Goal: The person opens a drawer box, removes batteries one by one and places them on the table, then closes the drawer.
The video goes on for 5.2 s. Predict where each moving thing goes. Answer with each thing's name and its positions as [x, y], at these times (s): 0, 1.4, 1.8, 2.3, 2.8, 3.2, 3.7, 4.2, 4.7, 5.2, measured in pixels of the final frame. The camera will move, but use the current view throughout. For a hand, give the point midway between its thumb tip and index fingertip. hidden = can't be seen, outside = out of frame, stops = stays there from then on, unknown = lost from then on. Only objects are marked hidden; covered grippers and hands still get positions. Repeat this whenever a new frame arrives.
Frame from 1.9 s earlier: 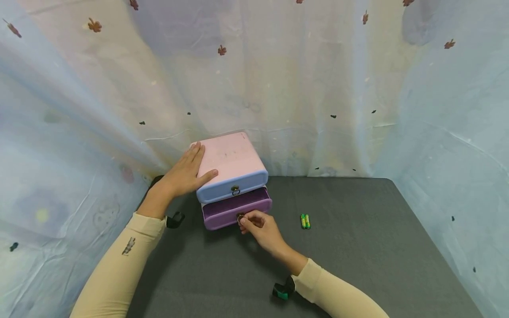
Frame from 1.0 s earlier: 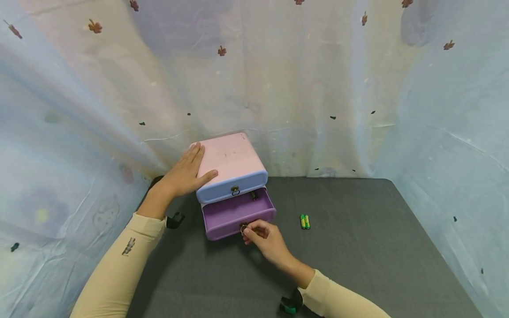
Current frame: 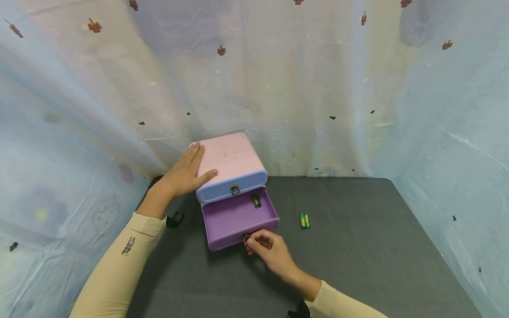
right hand: [245, 244] [249, 256] [249, 258] [250, 259] [249, 260] [250, 259] [250, 260] [252, 261] [255, 263] [259, 261]

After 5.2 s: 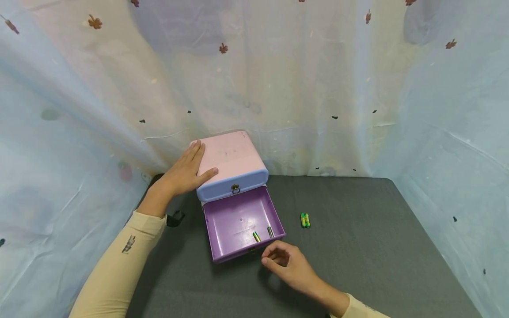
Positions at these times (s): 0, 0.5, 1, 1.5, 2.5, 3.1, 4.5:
right hand: [259, 261] [269, 243] [273, 227] [267, 224] [266, 232] stops

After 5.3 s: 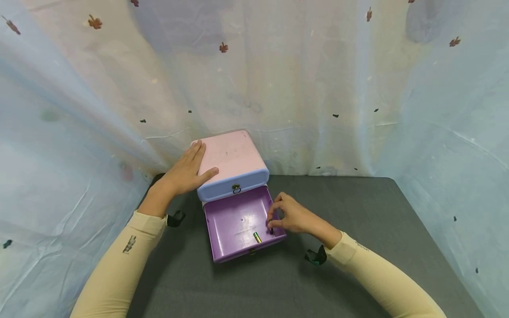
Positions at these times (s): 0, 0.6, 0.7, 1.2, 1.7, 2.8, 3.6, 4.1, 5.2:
green and black battery: [270, 229] [266, 222] [266, 222] [266, 216] [270, 209] [273, 205] [288, 210] [297, 217] [311, 235]
right hand: [266, 226] [263, 219] [262, 218] [263, 213] [264, 207] [268, 208] [283, 214] [293, 222] [307, 239]

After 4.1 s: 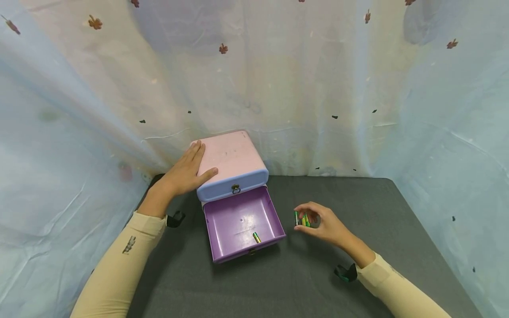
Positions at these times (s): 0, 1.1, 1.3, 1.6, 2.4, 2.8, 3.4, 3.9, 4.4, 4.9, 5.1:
green and black battery: [297, 217] [310, 235] [310, 237] stops
right hand: [292, 222] [306, 239] [306, 241] [306, 243] [306, 243] [307, 243] [303, 238] [293, 231] [278, 227] [265, 227] [263, 228]

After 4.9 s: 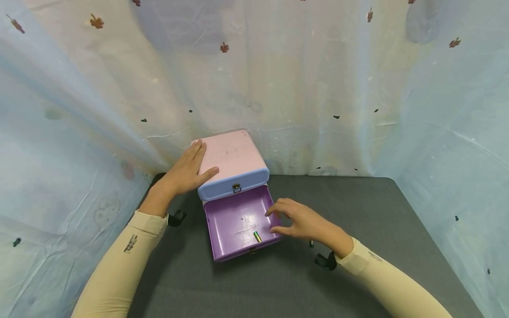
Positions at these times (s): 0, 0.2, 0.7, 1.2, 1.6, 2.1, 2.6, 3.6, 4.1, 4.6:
green and yellow battery: [258, 237] [258, 237] [258, 237] [258, 237] [258, 237] [257, 236] [257, 235] [256, 229] stops
right hand: [266, 226] [263, 228] [258, 232] [256, 236] [253, 239] [255, 239] [254, 239] [250, 234] [254, 234] [255, 236]

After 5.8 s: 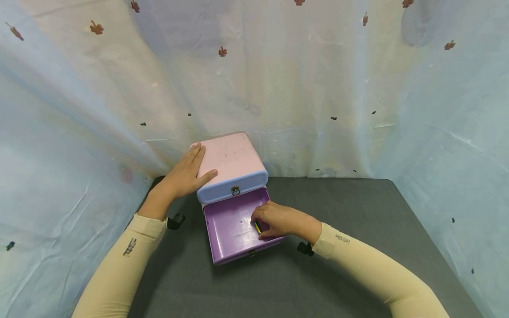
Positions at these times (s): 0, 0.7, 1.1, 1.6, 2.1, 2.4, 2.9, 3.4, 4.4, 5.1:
green and yellow battery: [258, 228] [260, 219] [270, 213] [285, 213] [297, 222] [300, 228] [304, 236] [306, 239] stops
right hand: [253, 234] [256, 223] [265, 217] [282, 218] [293, 227] [297, 232] [301, 241] stops

